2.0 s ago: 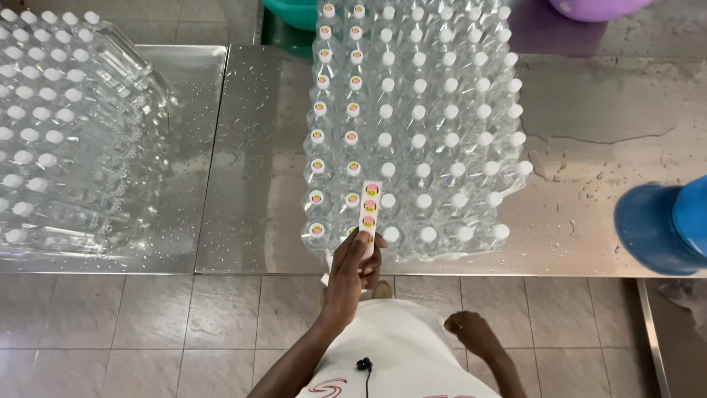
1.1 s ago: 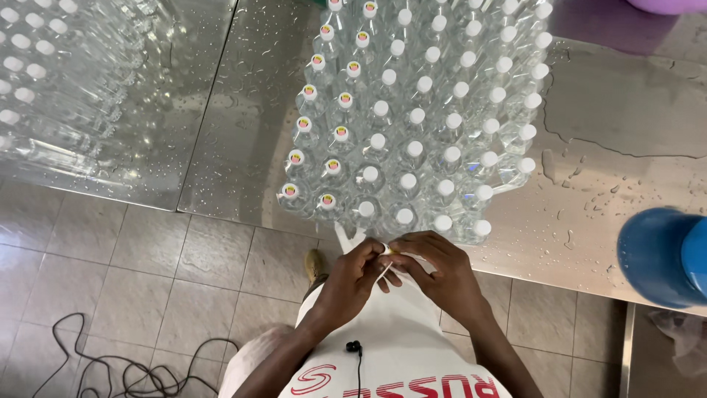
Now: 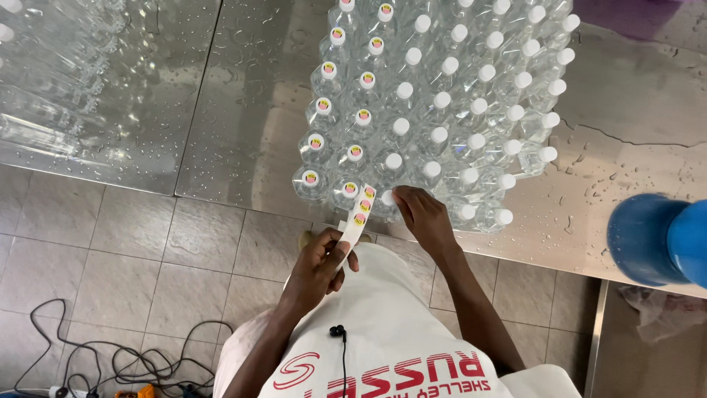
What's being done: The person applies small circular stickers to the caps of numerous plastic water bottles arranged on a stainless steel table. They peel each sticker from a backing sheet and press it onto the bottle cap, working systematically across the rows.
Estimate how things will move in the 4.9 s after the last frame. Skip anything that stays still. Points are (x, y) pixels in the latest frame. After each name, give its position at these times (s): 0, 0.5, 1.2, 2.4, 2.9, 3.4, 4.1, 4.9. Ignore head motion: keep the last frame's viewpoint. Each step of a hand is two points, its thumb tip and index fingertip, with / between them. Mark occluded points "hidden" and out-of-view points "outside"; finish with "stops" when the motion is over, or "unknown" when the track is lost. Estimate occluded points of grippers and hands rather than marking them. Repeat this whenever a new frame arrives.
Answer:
white sticker backing strip: (359, 219) (357, 219) (362, 214) (365, 234) (369, 239) (369, 235) (371, 241) (359, 235)
round pink and yellow sticker: (360, 219) (357, 220) (364, 211) hidden hidden hidden (377, 242) (398, 156)
round pink and yellow sticker: (365, 206) (363, 207) (370, 197) hidden hidden hidden hidden (365, 229)
round pink and yellow sticker: (369, 192) (367, 194) (373, 185) hidden hidden hidden hidden (371, 219)
left hand: (345, 245)/(353, 248) (342, 244)/(351, 248) (349, 235)/(360, 238) (351, 245)/(369, 235) (357, 250)/(374, 239) (365, 246)/(372, 258) (372, 248)/(371, 260) (346, 252)/(351, 269)
right hand: (395, 197)/(393, 194) (392, 206)/(390, 203) (407, 216)/(404, 209) (379, 235)/(373, 228) (383, 239)/(377, 233) (378, 249)/(378, 237) (384, 244)/(380, 239) (401, 161)/(400, 155)

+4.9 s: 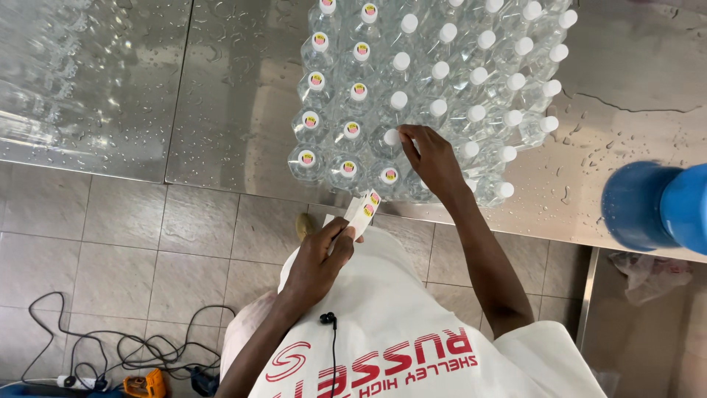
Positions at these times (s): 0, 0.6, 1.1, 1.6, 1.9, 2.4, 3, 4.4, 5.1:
white sticker backing strip: (363, 214) (365, 213) (366, 213) (365, 215) (362, 212) (361, 206) (364, 220) (281, 245) (306, 239)
round pink and yellow sticker: (369, 209) (368, 206) (369, 206) (369, 209) (366, 208) (363, 201) (362, 216) hidden (366, 178)
round pink and yellow sticker: (374, 198) (376, 196) (378, 196) (377, 197) (374, 194) (371, 185) (373, 200) hidden (316, 228)
left hand: (351, 232)/(356, 250) (351, 228)/(356, 247) (352, 229)/(354, 251) (349, 233)/(357, 249) (346, 229)/(359, 242) (343, 227)/(359, 226) (360, 231)/(375, 236) (284, 256)/(291, 260) (288, 254)/(299, 267)
right hand: (402, 137)/(400, 131) (395, 140)/(393, 137) (395, 150)/(389, 141) (399, 151)/(394, 135) (398, 156)/(393, 141) (395, 192)/(391, 180) (368, 208)/(374, 187) (287, 253)/(282, 246) (375, 185)/(375, 181)

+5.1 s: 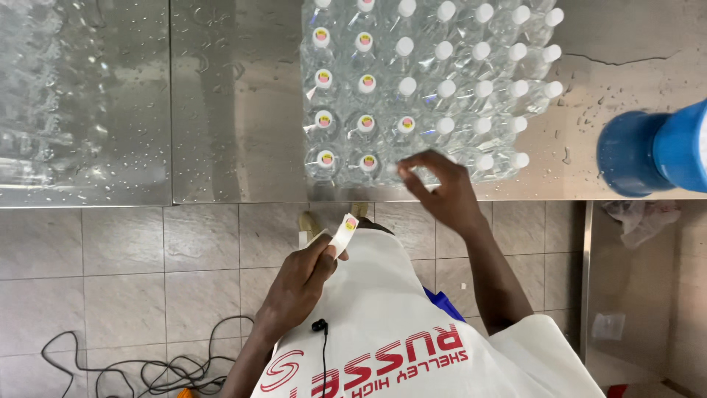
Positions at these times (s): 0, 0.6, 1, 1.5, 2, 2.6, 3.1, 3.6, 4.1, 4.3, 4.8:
white sticker backing strip: (342, 237) (374, 213) (381, 209) (379, 208) (376, 208) (367, 214) (352, 204) (346, 216) (361, 215) (368, 213) (380, 207)
round pink and yellow sticker: (400, 167) (410, 79) (409, 82) stops
round pink and yellow sticker: (350, 224) (386, 192) (393, 187) (392, 185) (389, 187) (379, 196) (358, 190) (348, 209) hidden hidden hidden
left hand: (328, 255)/(340, 265) (361, 230)/(376, 242) (370, 226)/(384, 237) (368, 222)/(383, 235) (364, 225)/(378, 237) (356, 227)/(368, 243) (340, 221)/(359, 208) (343, 226)/(354, 234) (359, 219)/(366, 219) (366, 218)/(372, 215) (377, 212)/(382, 217)
right hand: (402, 172)/(401, 168) (417, 83)/(415, 81) (413, 87)/(411, 83) (411, 90)/(411, 87) (415, 104)/(407, 88) (421, 98)/(410, 82) (366, 206)/(362, 193) (357, 220)/(351, 203) (374, 208)/(361, 202) (382, 208)/(368, 202) (393, 196)/(383, 195)

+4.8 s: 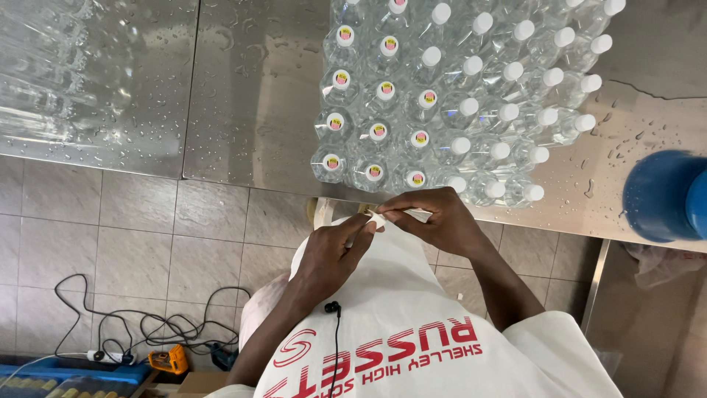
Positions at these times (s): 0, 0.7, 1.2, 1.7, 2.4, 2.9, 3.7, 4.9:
white sticker backing strip: (376, 221) (379, 210) (382, 204) (382, 204) (379, 205) (369, 211) (333, 228) (269, 230)
left hand: (372, 227)/(377, 231) (372, 220)/(384, 233) (376, 213)/(390, 223) (375, 213)/(389, 223) (371, 214)/(385, 226) (362, 222)/(377, 233) (332, 242)/(335, 254) (262, 236)/(287, 240)
right hand: (390, 214)/(380, 211) (444, 49)/(443, 44) (438, 50)/(438, 45) (438, 54)/(436, 49) (437, 65)/(430, 54) (440, 70)/(433, 51) (345, 226)/(347, 195) (281, 224)/(271, 212)

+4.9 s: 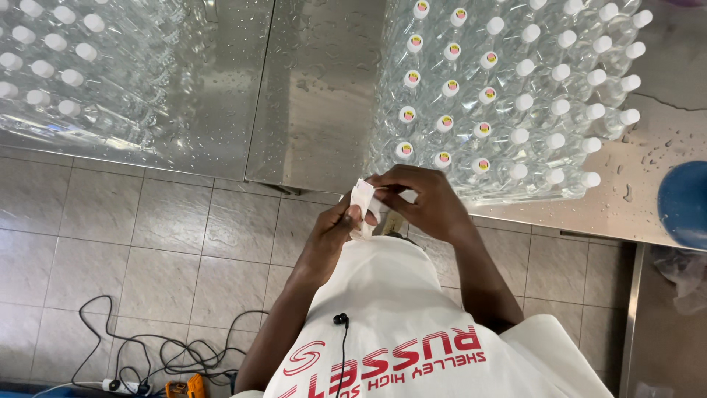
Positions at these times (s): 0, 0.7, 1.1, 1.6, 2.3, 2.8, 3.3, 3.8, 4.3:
white sticker backing strip: (361, 201) (381, 196) (391, 198) (403, 182) (419, 178) (437, 179) (439, 178) (442, 173) (448, 169)
round pink and yellow sticker: hidden hidden (389, 202) (402, 186) hidden hidden (525, 48) (500, 18) (497, 19)
left hand: (353, 208)/(370, 217) (371, 209)/(382, 218) (378, 203)/(393, 227) (388, 202)/(401, 215) (423, 192)/(427, 198) (441, 189)/(439, 199) (431, 196)/(443, 207) (436, 189)/(448, 202) (442, 186)/(454, 198)
right hand: (377, 192)/(370, 180) (375, 208)/(378, 198) (395, 193)/(399, 189) (406, 176)/(412, 164) (436, 185)/(436, 173) (463, 178)/(454, 173) (527, 50)/(523, 50) (500, 21)/(499, 20) (499, 23)/(498, 18)

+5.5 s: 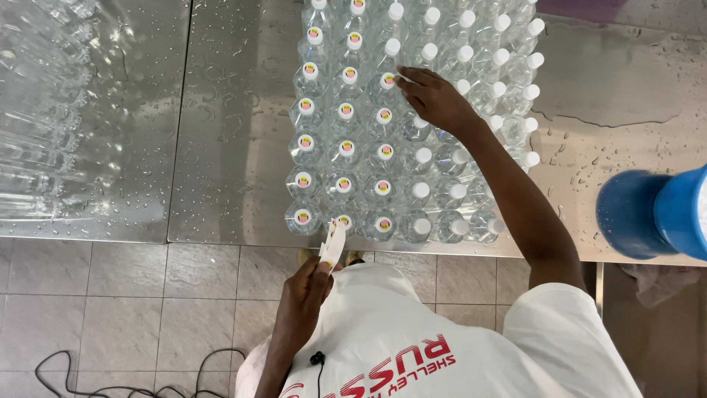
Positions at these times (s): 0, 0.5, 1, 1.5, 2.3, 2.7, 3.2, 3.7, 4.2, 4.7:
white sticker backing strip: (333, 244) (328, 235) (324, 251) (288, 274) (327, 257) (331, 261) (331, 245) (335, 239) (333, 241) (324, 248)
round pink and yellow sticker: hidden hidden (318, 263) (297, 281) (339, 254) (409, 69) (394, 39) (392, 42) stops
left hand: (324, 264)/(344, 273) (319, 260)/(337, 264) (306, 281)/(324, 283) (295, 289)/(309, 289) (319, 280)/(330, 284) (321, 286)/(343, 290) (324, 270)/(344, 274) (327, 265)/(347, 268) (325, 266)/(344, 269) (315, 273)/(335, 278)
right hand: (405, 91)/(396, 81) (351, 240)/(343, 196) (328, 248)/(339, 208) (300, 291)/(295, 278) (347, 254)/(343, 248) (409, 70)/(410, 69) (399, 39)/(399, 40) (397, 42)/(394, 42) (395, 50)/(391, 49) (406, 60)/(391, 45)

